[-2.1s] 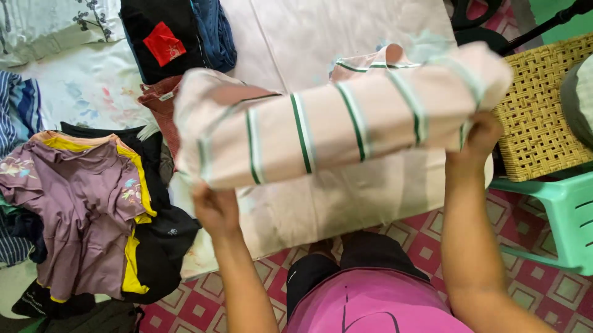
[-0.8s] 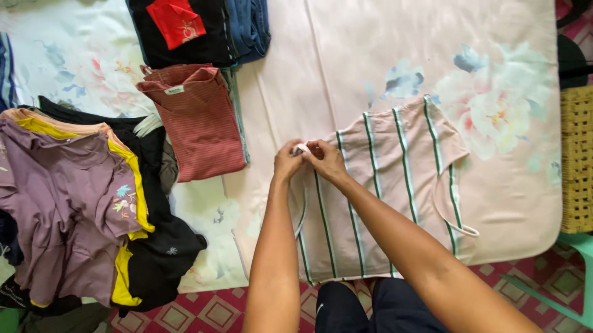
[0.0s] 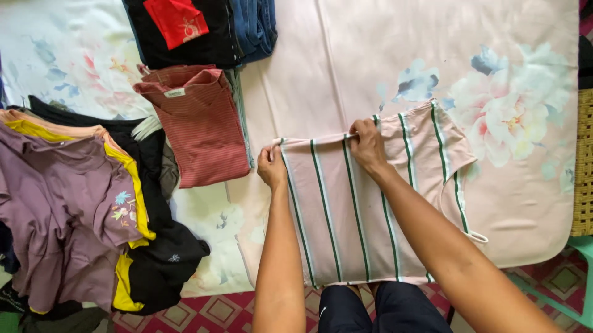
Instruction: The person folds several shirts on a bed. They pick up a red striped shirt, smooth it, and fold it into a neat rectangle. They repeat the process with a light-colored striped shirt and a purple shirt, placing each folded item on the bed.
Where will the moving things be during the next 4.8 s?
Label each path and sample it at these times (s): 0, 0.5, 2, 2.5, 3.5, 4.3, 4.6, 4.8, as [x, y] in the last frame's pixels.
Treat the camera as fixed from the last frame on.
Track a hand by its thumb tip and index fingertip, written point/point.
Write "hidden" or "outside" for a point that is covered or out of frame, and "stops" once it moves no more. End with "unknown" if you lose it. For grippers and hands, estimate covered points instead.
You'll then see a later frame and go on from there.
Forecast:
pink shirt with green and white stripes: [366, 203] [365, 203] [383, 250] [401, 176] [361, 166] [361, 168] [362, 167] [374, 176]
left hand: [275, 144]/[272, 149] [292, 187]/[280, 179] [223, 191]/[212, 189] [248, 198]/[226, 196] [300, 202]/[292, 194] [320, 126]/[320, 115] [324, 126]/[317, 119] [294, 141]/[293, 135]
right hand: [354, 137]/[353, 132] [456, 153]/[472, 145] outside [580, 191]/outside [444, 178]/[453, 170] [436, 116]/[447, 104] [434, 97]/[441, 87] [454, 113]/[458, 107]

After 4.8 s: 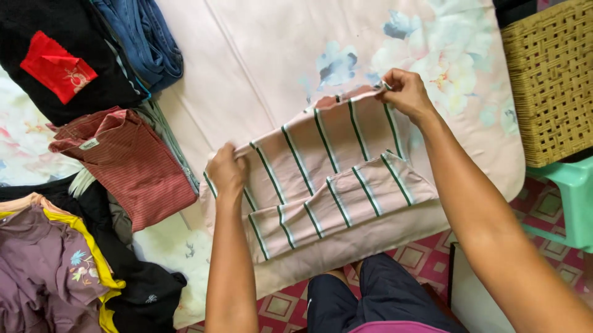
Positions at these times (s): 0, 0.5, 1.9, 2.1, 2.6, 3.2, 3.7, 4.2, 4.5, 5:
pink shirt with green and white stripes: [320, 171] [318, 196] [349, 201] [379, 181] [382, 182] [366, 254] [245, 223] [286, 195] [284, 186] [249, 242]
left hand: [238, 156]/[234, 151] [260, 234]/[254, 228] [279, 213]/[280, 201] [341, 192]/[334, 181] [332, 197]/[317, 195] [340, 252]/[328, 230] [252, 262]/[247, 260] [283, 230]/[275, 227] [289, 200]/[265, 196] [245, 244]/[241, 213]
right hand: [377, 94]/[379, 88] [402, 180]/[404, 175] [334, 239]/[327, 220] [402, 181]/[381, 180] [407, 174]/[410, 157] [371, 219]/[362, 208] [335, 216]/[330, 221] [341, 191]/[336, 184] [312, 181]/[312, 180] [286, 227]/[283, 198]

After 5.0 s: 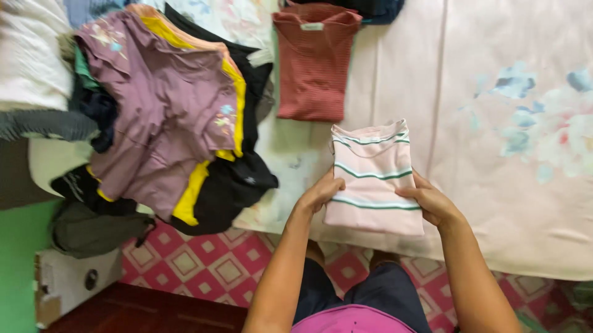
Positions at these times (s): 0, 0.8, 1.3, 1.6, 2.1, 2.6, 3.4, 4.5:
pink shirt with green and white stripes: [372, 179] [311, 70] [297, 70] stops
purple shirt with floral sleeves: [162, 111] [162, 111] [162, 111] [162, 111] [168, 117] [148, 121] [215, 163] [430, 195]
left hand: [342, 186]/[345, 162] [289, 115]/[280, 109] [300, 123]/[293, 100] [284, 122]/[279, 101] [222, 148]/[202, 139] [189, 142]/[187, 141] [220, 190]/[210, 176] [316, 219]/[300, 214]
right hand: [396, 190]/[395, 169] [336, 111]/[352, 93] [297, 109]/[300, 89] [292, 105]/[293, 84] [216, 151]/[200, 133] [199, 134]/[199, 130] [339, 152]/[333, 156] [369, 231]/[366, 224]

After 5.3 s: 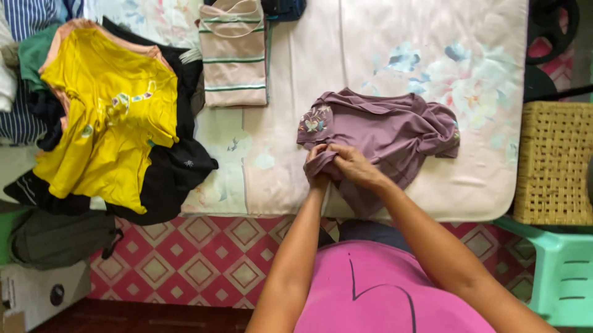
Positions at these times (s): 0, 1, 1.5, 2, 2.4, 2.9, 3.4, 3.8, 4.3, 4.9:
purple shirt with floral sleeves: [380, 139] [364, 155] [364, 160] [368, 151] [371, 148] [356, 160] [374, 156] [381, 167] [377, 155] [377, 152]
left hand: [324, 152]/[322, 145] [352, 161]/[349, 139] [357, 146]/[356, 128] [366, 122]/[385, 127] [338, 138]/[332, 136] [383, 156]/[388, 131] [359, 121]/[368, 111] [382, 138]/[378, 124] [372, 136]/[375, 122] [373, 167]/[378, 146]
right hand: [333, 156]/[327, 158] [399, 146]/[386, 131] [393, 155]/[392, 135] [409, 133]/[411, 119] [436, 122]/[438, 114] [391, 140]/[382, 127] [387, 170]/[402, 120] [386, 159]/[389, 137] [396, 158]/[395, 150] [422, 133]/[401, 128]

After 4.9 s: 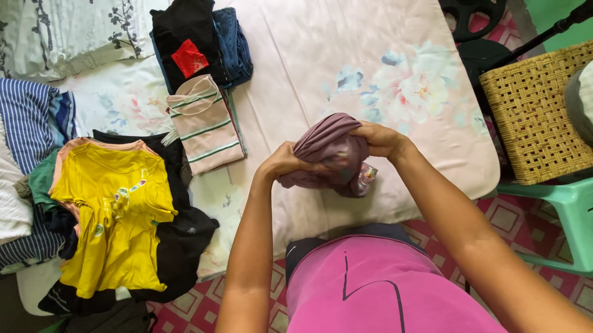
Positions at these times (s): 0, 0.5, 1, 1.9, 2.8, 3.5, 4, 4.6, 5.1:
purple shirt with floral sleeves: [331, 155] [319, 161] [332, 150] [335, 148] [326, 165] [325, 163] [312, 163] [318, 51] [331, 118]
left hand: [318, 166]/[319, 149] [296, 133]/[313, 128] [282, 171]/[285, 153] [261, 159]/[265, 156] [296, 153]/[293, 133] [298, 160]/[294, 150] [250, 186]/[240, 167] [211, 81]/[209, 77] [272, 200]/[270, 194]
right hand: [346, 127]/[331, 129] [326, 154]/[320, 131] [391, 84]/[383, 90] [365, 111]/[371, 118] [319, 137]/[315, 129] [341, 157]/[321, 149] [370, 141]/[365, 137] [428, 17]/[429, 11] [381, 152]/[373, 147]

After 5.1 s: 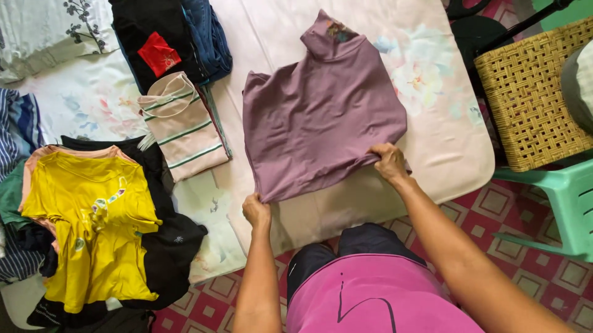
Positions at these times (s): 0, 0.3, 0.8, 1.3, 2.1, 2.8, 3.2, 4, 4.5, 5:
purple shirt with floral sleeves: [322, 116] [316, 122] [309, 166] [307, 160] [299, 161] [319, 188] [329, 188] [324, 179] [323, 189] [323, 191]
left hand: [262, 202]/[259, 196] [270, 232]/[264, 225] [240, 191]/[228, 194] [349, 147]/[349, 136] [261, 130]/[264, 122] [302, 161]/[295, 149] [328, 153]/[332, 147] [280, 165]/[276, 144] [266, 173]/[259, 152] [258, 203]/[253, 184]
right hand: [377, 153]/[368, 148] [397, 163]/[390, 156] [389, 113]/[391, 104] [383, 153]/[381, 136] [378, 142]/[374, 140] [371, 144]/[363, 147] [368, 145]/[364, 155] [403, 132]/[409, 131] [411, 158]/[410, 156] [413, 186]/[417, 180]

